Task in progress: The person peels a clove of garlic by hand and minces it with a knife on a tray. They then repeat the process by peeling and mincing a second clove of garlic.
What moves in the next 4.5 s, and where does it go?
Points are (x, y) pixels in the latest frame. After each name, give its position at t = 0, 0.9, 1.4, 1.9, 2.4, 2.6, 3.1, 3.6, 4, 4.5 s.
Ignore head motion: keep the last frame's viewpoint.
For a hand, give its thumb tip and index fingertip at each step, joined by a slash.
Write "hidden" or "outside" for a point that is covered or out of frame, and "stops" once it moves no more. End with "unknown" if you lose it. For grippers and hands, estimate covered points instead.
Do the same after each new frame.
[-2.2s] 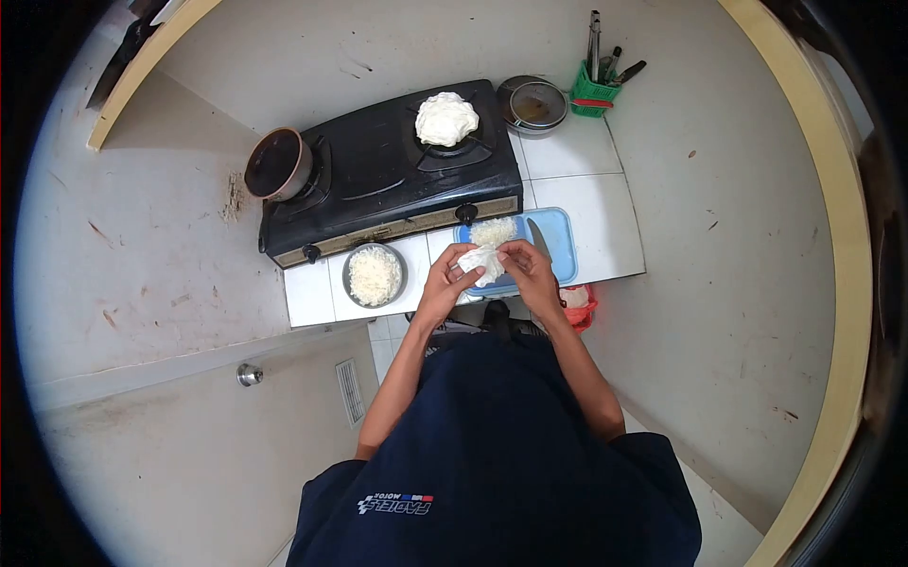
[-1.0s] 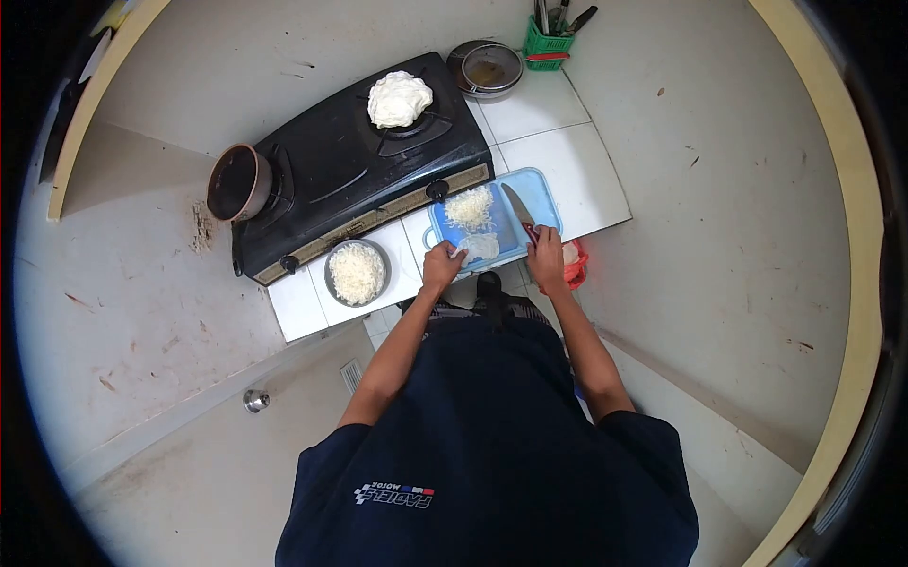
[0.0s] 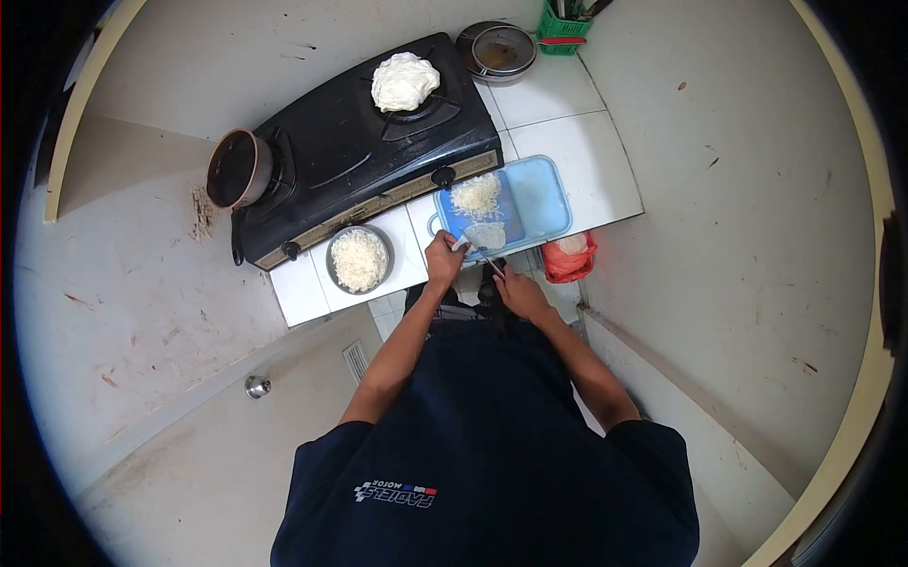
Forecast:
kitchen knife with red handle: (488, 259) (501, 261) (511, 260) (522, 254) (495, 257) (492, 258) (489, 261) (490, 259) (497, 261) (499, 256)
left hand: (468, 245)/(454, 244) (461, 242)/(456, 239) (465, 235)/(460, 226) (472, 243)/(466, 232) (477, 242)/(472, 229) (476, 242)/(471, 229) (475, 242)/(470, 229) (474, 242)/(467, 228) (472, 243)/(469, 233) (466, 239)/(461, 237)
right hand: (496, 279)/(507, 274) (513, 288)/(524, 283) (522, 282)/(531, 278) (526, 272)/(534, 270) (496, 281)/(509, 282) (493, 286)/(506, 287) (488, 282)/(502, 283) (491, 283)/(506, 285) (506, 290)/(520, 288) (513, 286)/(525, 282)

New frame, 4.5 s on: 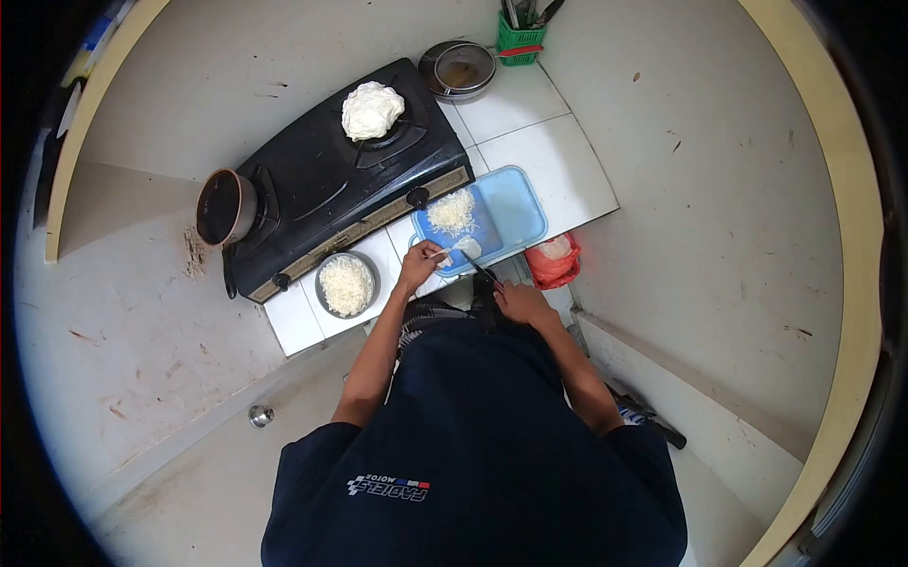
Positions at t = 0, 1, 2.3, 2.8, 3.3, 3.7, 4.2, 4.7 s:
kitchen knife with red handle: (478, 268) (544, 256) (526, 216) stops
left hand: (446, 254)/(441, 253) (504, 227)/(504, 217) (462, 256)/(459, 241) (462, 246)/(459, 243) (469, 250)/(464, 236) (469, 253)/(461, 232) (470, 254)/(463, 238) (470, 249)/(466, 243)
right hand: (495, 295)/(507, 290) (549, 280)/(558, 283) (531, 238)/(543, 229) (526, 231)/(534, 220) (476, 243)/(476, 240) stops

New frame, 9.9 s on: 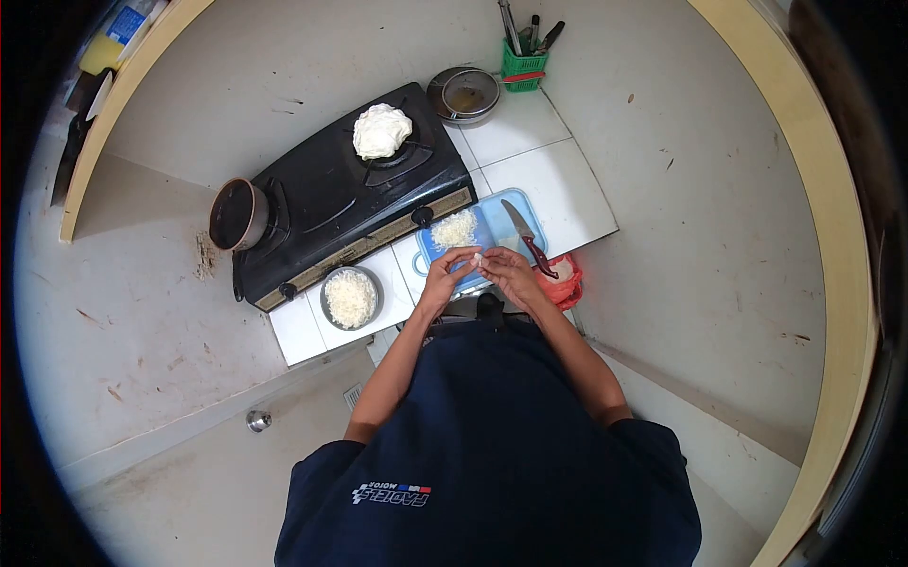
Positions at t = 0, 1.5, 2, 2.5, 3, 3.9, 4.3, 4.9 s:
kitchen knife with red handle: (526, 235) (505, 252) (486, 266) (479, 279) (470, 282) (466, 280) stops
white cabbage leaf: (477, 259) (447, 269) stops
left hand: (474, 262)/(478, 250) (446, 271)/(448, 266) stops
right hand: (487, 261)/(483, 257) (512, 270)/(520, 261) (498, 285)/(503, 278) (486, 293)/(494, 289) (478, 298)/(486, 293) (471, 297)/(483, 294) stops

